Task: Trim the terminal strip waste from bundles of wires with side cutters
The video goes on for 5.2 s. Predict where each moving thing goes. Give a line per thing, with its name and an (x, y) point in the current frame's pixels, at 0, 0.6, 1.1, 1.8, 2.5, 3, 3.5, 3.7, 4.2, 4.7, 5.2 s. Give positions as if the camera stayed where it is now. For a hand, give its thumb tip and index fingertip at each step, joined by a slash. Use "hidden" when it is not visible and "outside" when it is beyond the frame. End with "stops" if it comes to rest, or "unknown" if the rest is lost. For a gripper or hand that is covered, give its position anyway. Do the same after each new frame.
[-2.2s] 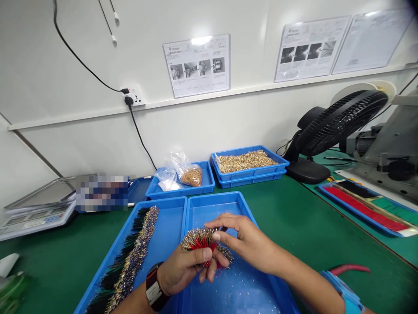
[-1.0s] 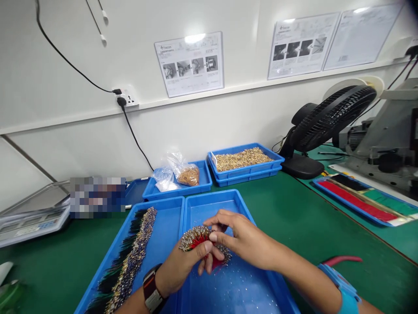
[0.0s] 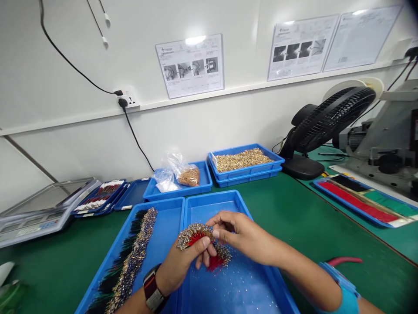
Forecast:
red wire bundle with brass terminals: (195, 237) (195, 240) (195, 240) (200, 253) (196, 253) (193, 253) (186, 227) (184, 219) (193, 239) stops
red-handled side cutters: (333, 263) (333, 263) (333, 263) (333, 263) (333, 263) (333, 263) (327, 278) (323, 261) (323, 250) hidden hidden
left hand: (211, 237)/(215, 248) (209, 239)/(215, 255) (213, 239)/(216, 234) (227, 259)/(226, 267) unknown
right hand: (212, 234)/(209, 234) (212, 234)/(213, 234) (207, 233)/(210, 235) (187, 258)/(178, 230) (175, 254)/(173, 247) (182, 266)/(177, 226) (335, 290)/(316, 255) (332, 269)/(317, 249) (287, 268)/(252, 267) (280, 298)/(266, 274) (292, 310)/(248, 291)

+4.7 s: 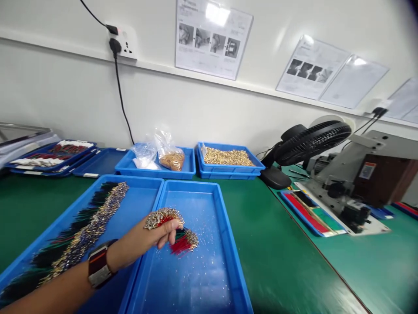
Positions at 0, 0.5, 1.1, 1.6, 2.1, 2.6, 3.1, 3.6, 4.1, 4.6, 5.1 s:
right hand: (243, 287)/(234, 264) (280, 306)/(224, 281) (209, 240)/(205, 224) (207, 236)/(206, 221) (206, 233)/(205, 220) (204, 238)/(202, 221) (205, 240)/(206, 227) (203, 241)/(203, 223) (202, 242)/(204, 229) (206, 235)/(205, 220) (201, 238)/(201, 218)

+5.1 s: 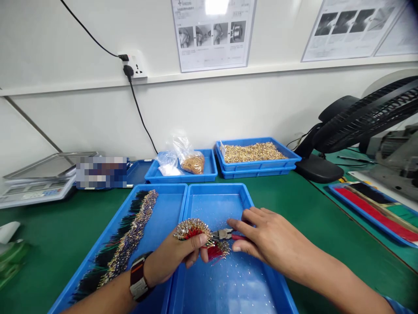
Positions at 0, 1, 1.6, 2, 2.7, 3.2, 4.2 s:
left hand: (209, 233)/(206, 253) (212, 239)/(207, 250) (211, 236)/(209, 250) (212, 238)/(207, 248) (211, 237)/(208, 250) (213, 242)/(207, 254) (211, 242)/(208, 249)
right hand: (231, 247)/(229, 224) (233, 248)/(234, 234) (233, 253)/(238, 243) (234, 248)/(234, 230) (233, 255)/(236, 242) (234, 252)/(233, 235) (236, 245)/(237, 235)

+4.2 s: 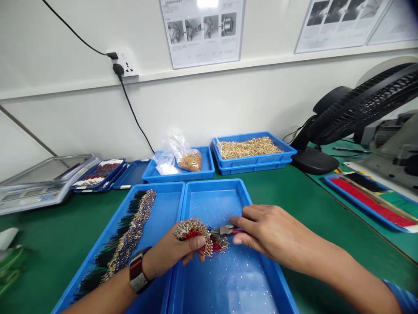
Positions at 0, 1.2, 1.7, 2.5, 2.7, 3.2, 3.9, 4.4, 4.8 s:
red-handled side cutters: (232, 230) (229, 234) (229, 241) (229, 238) (230, 236) (229, 231) (231, 229) (230, 232) (229, 236)
left hand: (208, 238)/(205, 245) (208, 235)/(205, 249) (208, 231)/(206, 246) (207, 238)/(203, 253) (209, 235)/(206, 251) (210, 235)/(205, 251) (207, 230)/(206, 243) (209, 235)/(206, 253) (208, 226)/(204, 241)
right hand: (232, 239)/(234, 229) (230, 246)/(229, 225) (229, 252)/(239, 244) (231, 251)/(235, 238) (231, 250)/(237, 238) (229, 243)/(230, 225) (231, 240)/(232, 225) (230, 243)/(233, 229) (229, 248)/(240, 241)

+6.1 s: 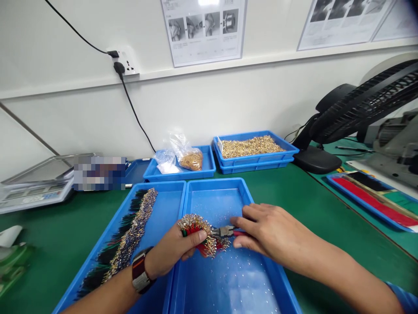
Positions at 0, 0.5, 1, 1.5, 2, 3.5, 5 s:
left hand: (208, 231)/(204, 244) (210, 233)/(207, 244) (211, 234)/(208, 248) (208, 232)/(204, 241) (209, 227)/(210, 234) (211, 230)/(208, 245) (200, 224)/(202, 230)
right hand: (232, 244)/(236, 230) (233, 244)/(235, 229) (231, 247)/(240, 238) (232, 237)/(236, 224) (232, 246)/(239, 236) (232, 248)/(242, 241) (231, 238)/(232, 221)

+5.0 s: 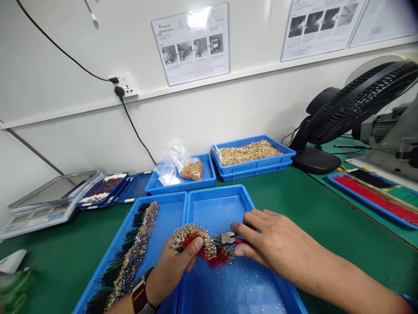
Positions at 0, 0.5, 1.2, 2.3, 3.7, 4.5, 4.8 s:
red wire bundle with brass terminals: (191, 240) (191, 240) (197, 247) (200, 247) (202, 248) (201, 259) (202, 256)
red-handled side cutters: (233, 239) (232, 241) (235, 243) (236, 242) (236, 246) (237, 255) (237, 255)
left hand: (201, 236)/(205, 242) (202, 237)/(206, 243) (210, 250)/(209, 259) (212, 249)/(210, 262) (215, 245)/(211, 264) (216, 264)/(209, 270) (217, 262)/(212, 267)
right hand: (234, 249)/(233, 232) (232, 252)/(234, 237) (236, 257)/(234, 236) (235, 256)/(237, 239) (236, 260)/(243, 248) (238, 269)/(242, 257) (239, 271)/(248, 260)

